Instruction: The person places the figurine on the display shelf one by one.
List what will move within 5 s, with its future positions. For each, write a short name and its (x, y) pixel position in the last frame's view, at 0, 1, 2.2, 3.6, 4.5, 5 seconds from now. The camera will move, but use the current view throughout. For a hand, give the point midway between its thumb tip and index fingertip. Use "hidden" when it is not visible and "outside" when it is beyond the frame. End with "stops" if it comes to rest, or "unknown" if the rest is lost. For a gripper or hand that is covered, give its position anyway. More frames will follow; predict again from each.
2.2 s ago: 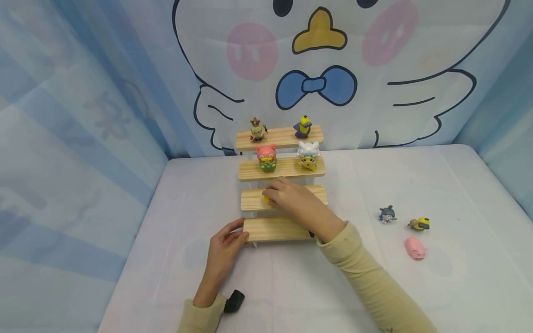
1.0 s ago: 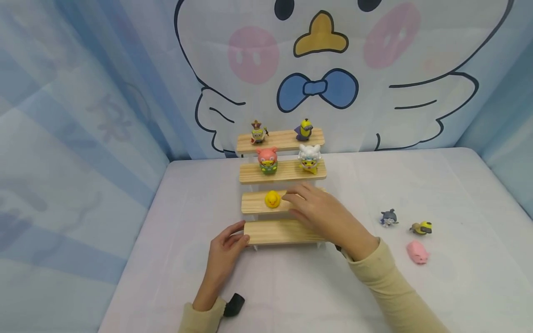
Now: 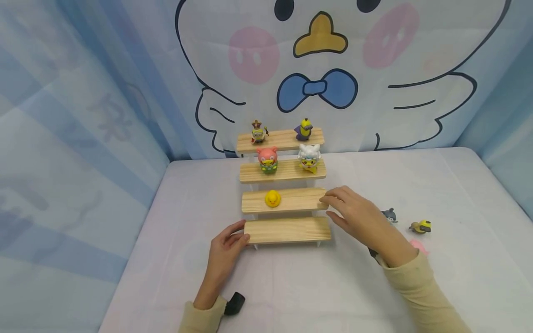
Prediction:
gray and white figurine: (389, 216) (389, 216) (389, 216) (386, 217) (379, 208) (369, 201)
right hand: (325, 207) (354, 214) (375, 213) (381, 216) (375, 208) (362, 202)

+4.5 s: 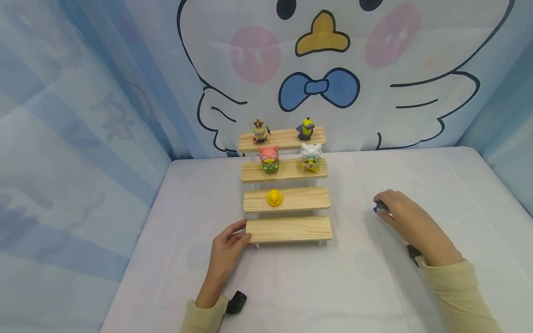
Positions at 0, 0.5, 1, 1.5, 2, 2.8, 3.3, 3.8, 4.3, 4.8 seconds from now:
gray and white figurine: (381, 207) (371, 201) (354, 196) (338, 194) (325, 193) (315, 191) stops
right hand: (376, 207) (364, 201) (347, 196) (333, 194) (319, 193) (308, 191) (307, 189) (306, 189) (313, 190) (334, 194)

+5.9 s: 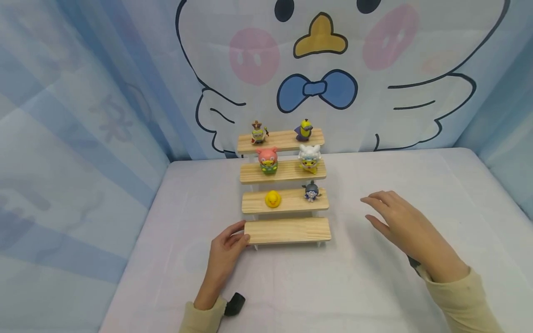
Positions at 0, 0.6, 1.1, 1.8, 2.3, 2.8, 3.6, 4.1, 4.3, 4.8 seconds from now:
pink pig figurine: (417, 252) (417, 252) (417, 252) (417, 252) (416, 249) (416, 249) (410, 241) (394, 234) (388, 231) (371, 227)
right hand: (365, 210) (380, 219) (392, 227) (403, 241) (407, 245) (409, 250) (402, 243) (386, 234) (380, 232) (363, 230)

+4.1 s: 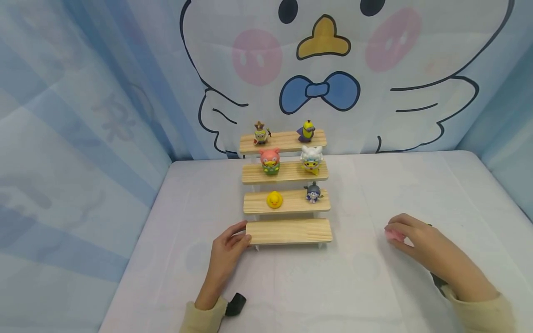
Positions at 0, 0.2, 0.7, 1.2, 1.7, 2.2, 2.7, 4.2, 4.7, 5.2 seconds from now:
pink pig figurine: (396, 236) (389, 232) (372, 228) (351, 227) (330, 226) (313, 226) (294, 229) (283, 232) stops
right hand: (387, 236) (381, 234) (364, 231) (345, 228) (324, 230) (308, 227) (288, 230) (286, 226) (311, 221) (347, 215)

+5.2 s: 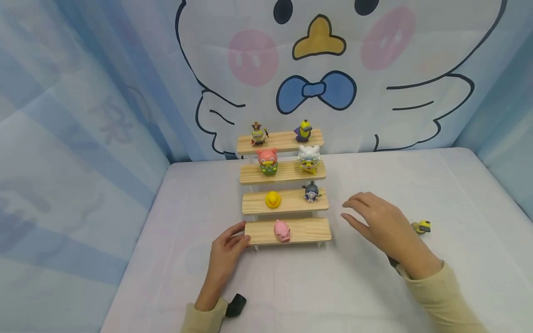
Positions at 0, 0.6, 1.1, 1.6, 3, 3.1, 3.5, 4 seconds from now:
yellow and tan minion figurine: (421, 227) (421, 227) (421, 227) (421, 227) (412, 224) (410, 223) (398, 220) (375, 222)
right hand: (345, 213) (373, 211) (393, 215) (412, 220) (406, 225) (404, 225) (394, 221) (372, 224)

